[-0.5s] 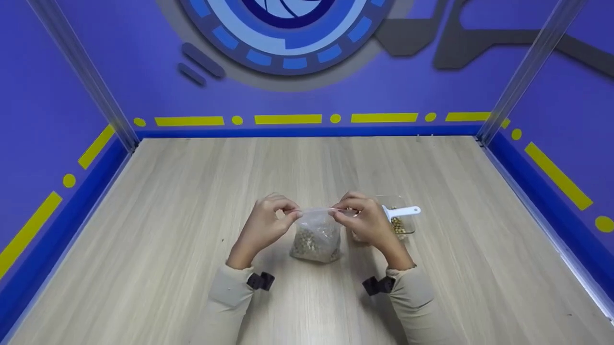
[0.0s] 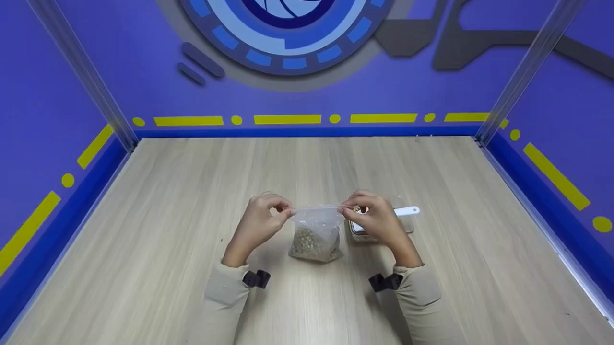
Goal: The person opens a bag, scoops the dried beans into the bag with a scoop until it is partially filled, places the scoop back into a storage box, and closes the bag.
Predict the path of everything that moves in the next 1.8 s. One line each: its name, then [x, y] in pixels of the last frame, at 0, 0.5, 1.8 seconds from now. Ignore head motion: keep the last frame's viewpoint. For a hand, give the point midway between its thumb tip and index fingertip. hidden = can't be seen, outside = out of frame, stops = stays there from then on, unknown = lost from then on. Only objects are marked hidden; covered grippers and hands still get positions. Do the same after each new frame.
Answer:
clear zip bag of dried beans: [316, 235] [317, 234] [315, 221]
left hand: [298, 215] [294, 214] [292, 196]
right hand: [345, 213] [350, 212] [349, 195]

